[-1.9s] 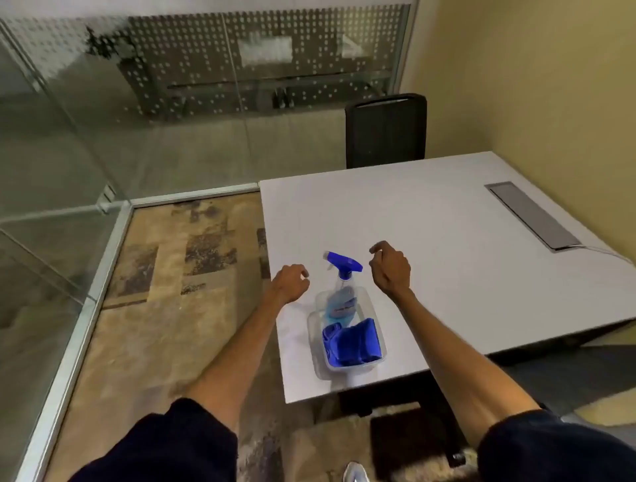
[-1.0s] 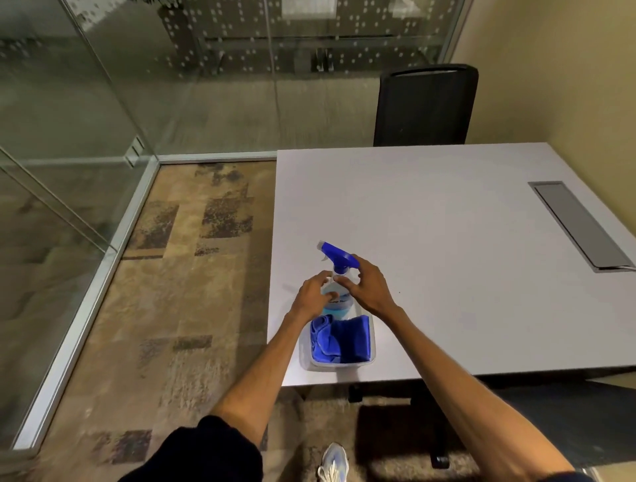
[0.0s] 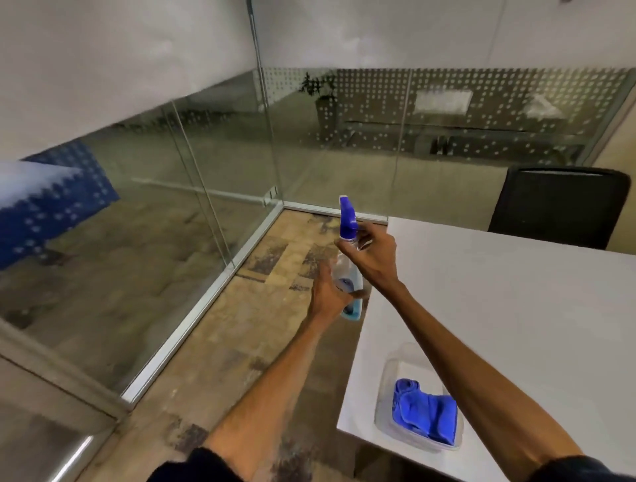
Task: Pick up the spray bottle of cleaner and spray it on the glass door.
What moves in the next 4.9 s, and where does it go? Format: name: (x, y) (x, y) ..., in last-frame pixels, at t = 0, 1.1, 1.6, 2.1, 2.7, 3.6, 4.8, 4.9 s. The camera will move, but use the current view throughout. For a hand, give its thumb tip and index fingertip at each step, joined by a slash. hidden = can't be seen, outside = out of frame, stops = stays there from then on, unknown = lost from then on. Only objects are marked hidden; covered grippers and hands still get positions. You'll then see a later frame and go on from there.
clear spray bottle with blue trigger head: (349, 264) outside outside outside hidden hidden hidden hidden
left hand: (371, 291)/(336, 265) outside outside outside unknown
right hand: (337, 240)/(349, 228) outside outside outside unknown

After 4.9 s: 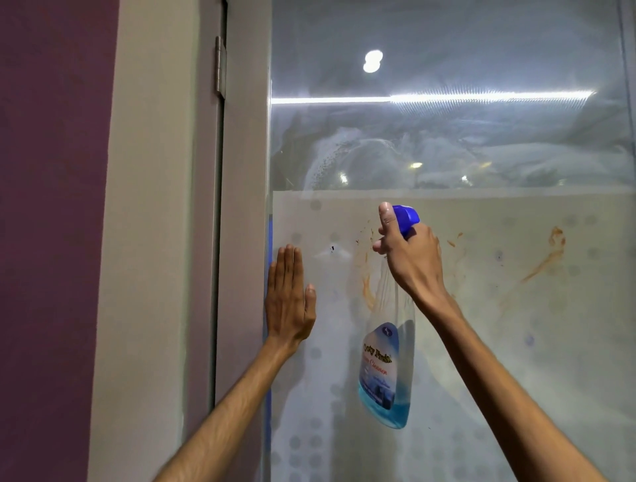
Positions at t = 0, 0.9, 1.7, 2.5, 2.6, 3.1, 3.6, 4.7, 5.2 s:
clear spray bottle with blue trigger head: (391, 320) (437, 334) (540, 348) (601, 331) (619, 330) (624, 371) outside hidden hidden
left hand: (308, 285)/(294, 252) (313, 286)/(292, 256) (459, 340)/(427, 298) (461, 332)/(424, 300) (460, 332)/(423, 300) (474, 348)/(439, 308) outside/(606, 410) unknown
right hand: (388, 203)/(383, 241) (444, 214)/(433, 252) (508, 246)/(519, 266) (586, 235)/(581, 254) (614, 235)/(601, 251) (595, 275)/(593, 289) (614, 342)/(608, 347) unknown

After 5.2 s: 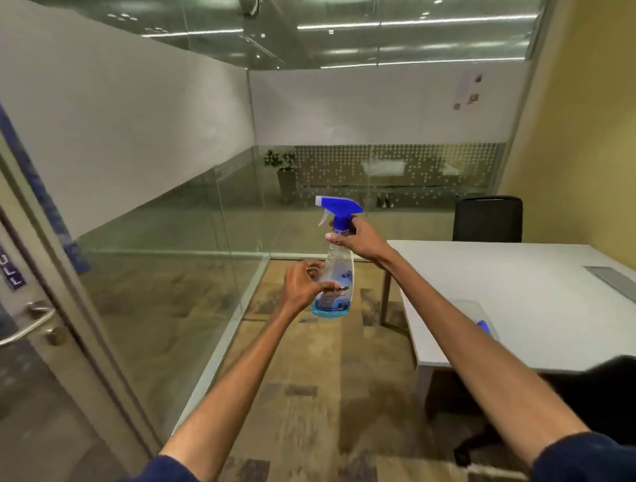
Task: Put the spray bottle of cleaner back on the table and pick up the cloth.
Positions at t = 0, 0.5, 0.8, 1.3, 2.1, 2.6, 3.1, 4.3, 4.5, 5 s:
clear spray bottle with blue trigger head: (337, 262) (426, 262) (455, 259) (489, 267) (512, 291) (511, 297) stops
blue microfiber cloth: (484, 327) (484, 327) (484, 327) (484, 327) (484, 327) (484, 327) (484, 327) (469, 315) (467, 301) (453, 274)
left hand: (341, 285)/(324, 271) (431, 281)/(414, 269) (460, 272)/(442, 263) (484, 272)/(477, 266) (511, 296)/(505, 290) (510, 300)/(503, 294) (471, 296)/(472, 293) (452, 307)/(452, 305) (451, 298)/(448, 292) (430, 276)/(435, 273)
right hand: (326, 237)/(332, 228) (424, 240)/(434, 235) (454, 239)/(463, 235) (487, 247)/(498, 246) (513, 278)/(520, 277) (514, 283)/(518, 281) (504, 297)/(518, 295) (473, 310)/(473, 313) (474, 299)/(472, 302) (459, 272)/(455, 268)

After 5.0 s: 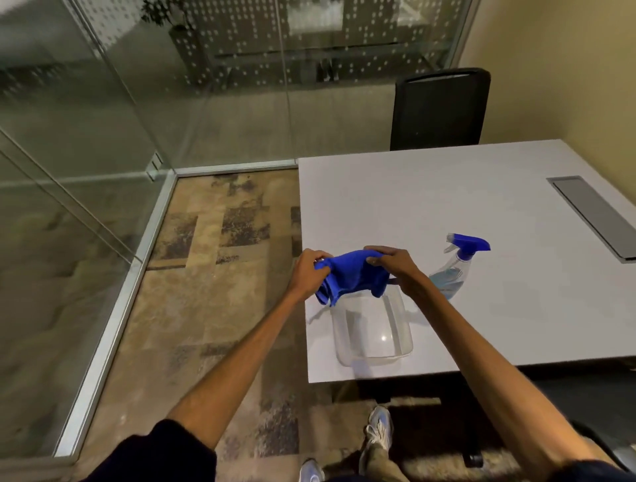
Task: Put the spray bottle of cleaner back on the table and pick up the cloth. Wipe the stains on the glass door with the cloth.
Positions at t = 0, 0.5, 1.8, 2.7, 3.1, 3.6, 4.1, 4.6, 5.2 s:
blue microfiber cloth: (353, 275) (275, 271) outside hidden hidden hidden hidden hidden hidden
left hand: (321, 272)/(331, 265) (241, 290)/(254, 275) outside unknown
right hand: (369, 262)/(365, 251) (296, 264)/(299, 251) outside unknown

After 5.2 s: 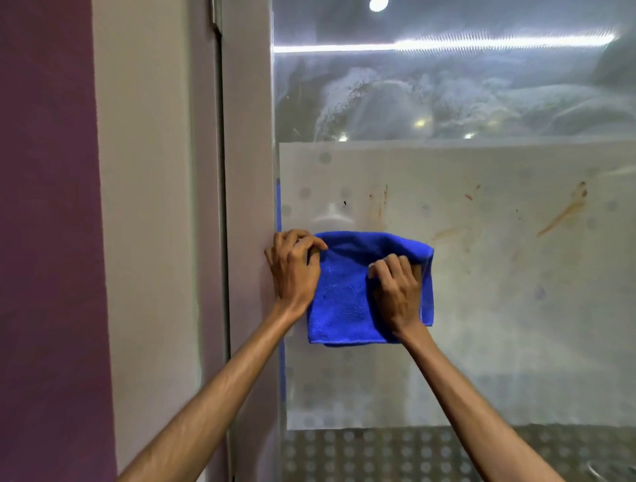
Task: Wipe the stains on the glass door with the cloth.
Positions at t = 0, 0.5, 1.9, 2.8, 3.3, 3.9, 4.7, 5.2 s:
blue microfiber cloth: (366, 288) (372, 274) (354, 197) (374, 296) (417, 276) (456, 228) (491, 225) (497, 207)
left hand: (315, 253)/(323, 250) (282, 233)/(275, 213) (266, 234)/(254, 207) (294, 252)/(281, 224) (309, 253)/(305, 218) (349, 235)/(342, 204) (388, 230)/(382, 199) (395, 225)/(387, 194)
right hand: (388, 272)/(379, 270) (330, 266)/(352, 231) (319, 198)/(313, 167) (348, 291)/(339, 257) (396, 277)/(379, 241) (443, 225)/(430, 183) (477, 223)/(470, 184) (494, 205)/(480, 165)

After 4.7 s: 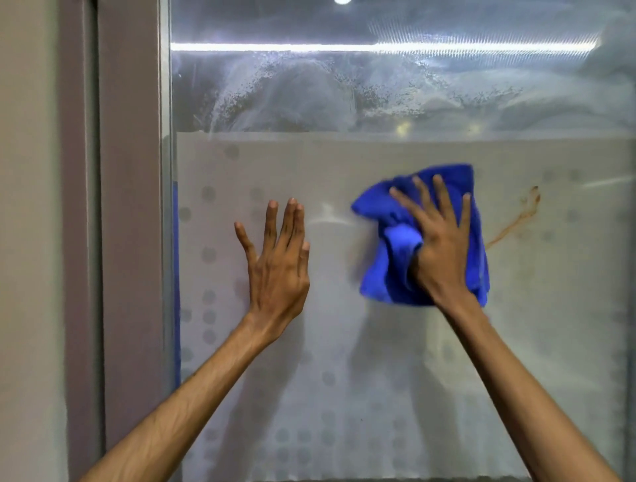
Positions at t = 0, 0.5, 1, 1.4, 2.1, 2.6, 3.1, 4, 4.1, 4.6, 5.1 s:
blue microfiber cloth: (424, 237) (429, 215) (442, 215) (474, 250) (495, 332) (533, 275) (534, 216) (494, 188) (492, 247) (496, 267) (538, 257)
left hand: (300, 241)/(293, 204) (308, 235)/(298, 197) (316, 243)/(305, 205) (328, 252)/(316, 215) (366, 255)/(355, 218) (400, 252)/(386, 216) (407, 245)/(391, 208) (384, 231)/(370, 193) (383, 233)/(369, 195) (392, 246)/(380, 209) (430, 258)/(414, 222)
right hand: (410, 234)/(398, 187) (426, 213)/(410, 164) (439, 209)/(425, 161) (470, 251)/(455, 200) (476, 328)/(460, 291) (529, 274)/(511, 224) (514, 208)/(502, 168) (465, 183)/(451, 149) (469, 247)/(445, 212) (473, 265)/(453, 229) (521, 250)/(507, 212)

